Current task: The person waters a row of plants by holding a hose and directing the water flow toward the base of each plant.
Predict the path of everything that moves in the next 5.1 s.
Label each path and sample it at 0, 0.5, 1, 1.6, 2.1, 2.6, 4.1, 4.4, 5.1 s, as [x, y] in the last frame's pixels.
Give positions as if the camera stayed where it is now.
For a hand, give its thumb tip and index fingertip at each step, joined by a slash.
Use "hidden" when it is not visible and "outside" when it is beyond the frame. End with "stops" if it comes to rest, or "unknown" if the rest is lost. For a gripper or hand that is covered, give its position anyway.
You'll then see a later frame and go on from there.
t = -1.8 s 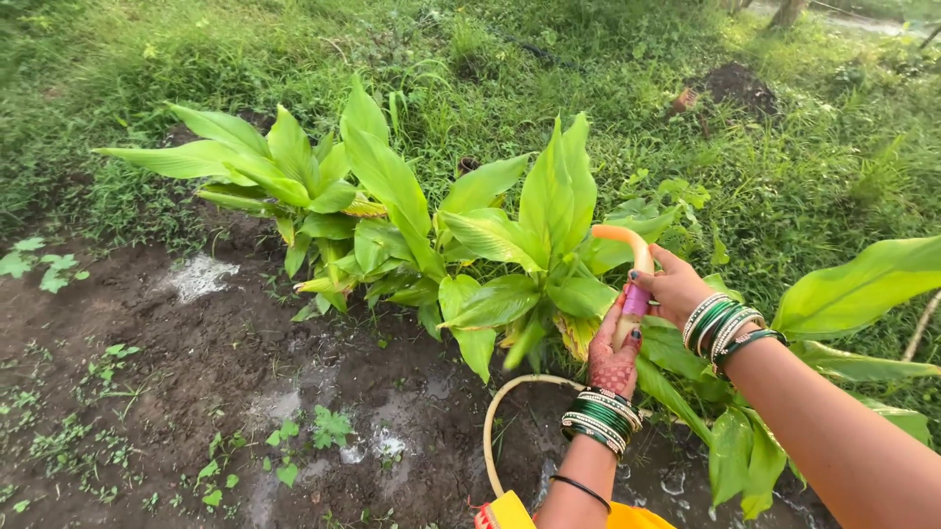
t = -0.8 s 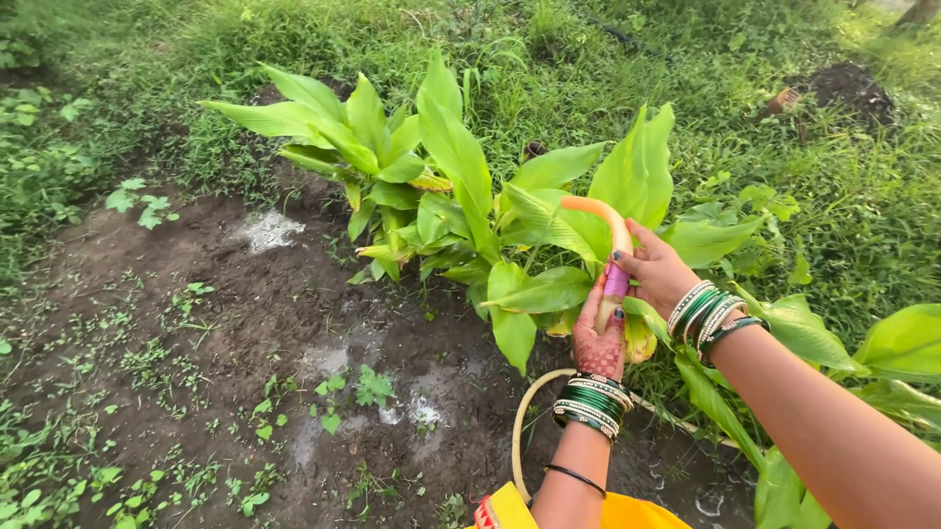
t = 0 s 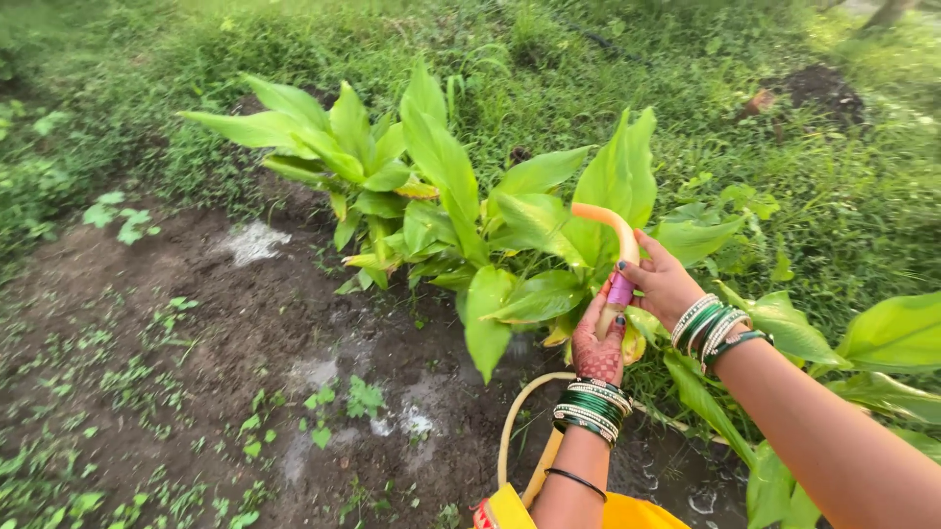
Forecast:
beige garden hose with pink joint: [620, 288] [719, 322] [702, 318] [656, 299] [677, 300] [683, 301] [690, 328] [691, 324] [704, 303]
left hand: [625, 322]/[609, 283] [714, 356]/[705, 314] [698, 352]/[689, 310] [652, 332]/[645, 293] [673, 328]/[666, 294] [678, 329]/[671, 296] [665, 372]/[651, 347] [671, 369]/[652, 347] [680, 347]/[666, 330]
right hand: [623, 265]/[634, 232] [727, 299]/[745, 267] [712, 296]/[728, 266] [665, 278]/[680, 250] [689, 280]/[700, 254] [698, 282]/[688, 279] [708, 292]/[702, 282] [709, 288]/[701, 276] [718, 268]/[711, 260]

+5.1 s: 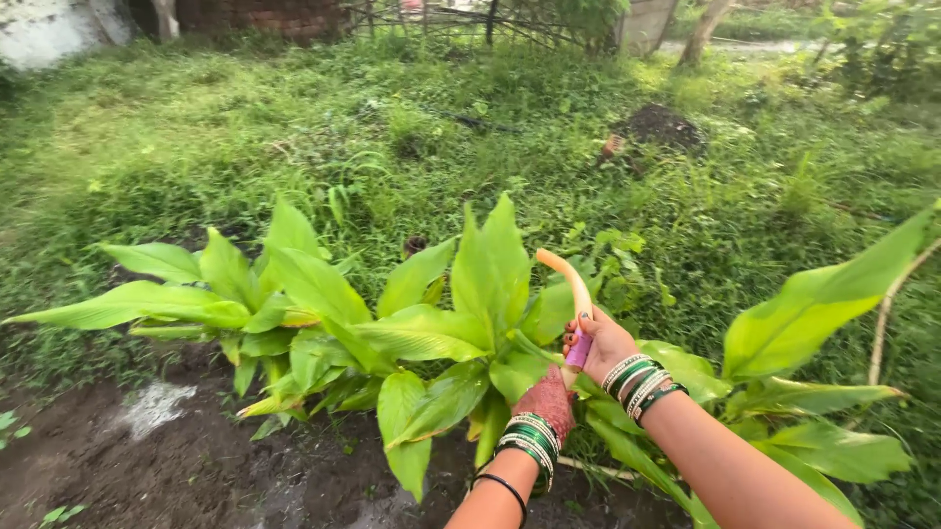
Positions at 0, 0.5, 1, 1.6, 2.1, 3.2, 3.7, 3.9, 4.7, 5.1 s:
beige garden hose with pink joint: [579, 348] [704, 443] [757, 485] [780, 503] [785, 497] [806, 463] [820, 522] outside outside [755, 516]
left hand: [570, 399]/[555, 384] [692, 498]/[671, 472] outside/[714, 505] outside/[732, 521] outside/[737, 510] [760, 508]/[755, 477] outside/[768, 527] outside outside outside/[718, 528]
right hand: [581, 311]/[575, 305] [710, 403]/[697, 388] [775, 441]/[762, 429] [796, 466]/[785, 453] [806, 458]/[797, 447] [832, 428]/[825, 408] [854, 489]/[846, 478] [867, 519]/[859, 510] [802, 515]/[797, 510] [785, 481]/[779, 466]

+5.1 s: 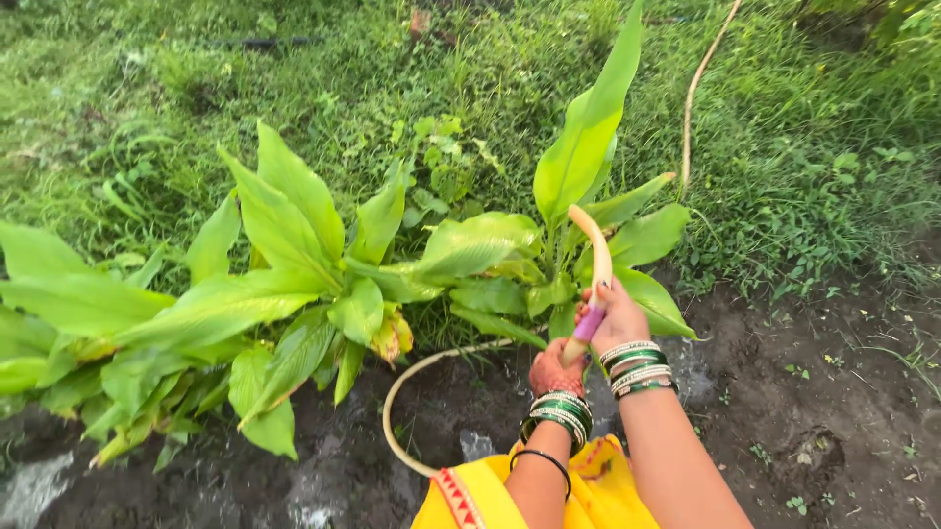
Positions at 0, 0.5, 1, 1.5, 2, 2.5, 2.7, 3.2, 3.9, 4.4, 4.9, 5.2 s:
beige garden hose with pink joint: [590, 322] [575, 318] [613, 330] [625, 334] [628, 343] [618, 344] [615, 343] [618, 349] [627, 353] [628, 349] [631, 355] [627, 357]
left hand: [587, 357]/[570, 345] [567, 355]/[552, 340] [592, 375]/[580, 354] [596, 389]/[587, 356] [596, 398]/[591, 363] [583, 398]/[579, 365] [581, 396]/[579, 362] [585, 399]/[580, 373] [590, 406]/[588, 377] [587, 406]/[585, 376] [590, 416]/[585, 382] [590, 417]/[584, 386]
right hand: [601, 284]/[597, 274] [589, 278]/[584, 273] [628, 288]/[621, 285] [643, 295]/[637, 293] [649, 295]/[641, 296] [652, 288]/[631, 299] [652, 283]/[634, 299] [661, 286]/[640, 307] [678, 297]/[653, 318] [670, 307]/[646, 314] [665, 325]/[647, 325] [657, 329]/[639, 326]

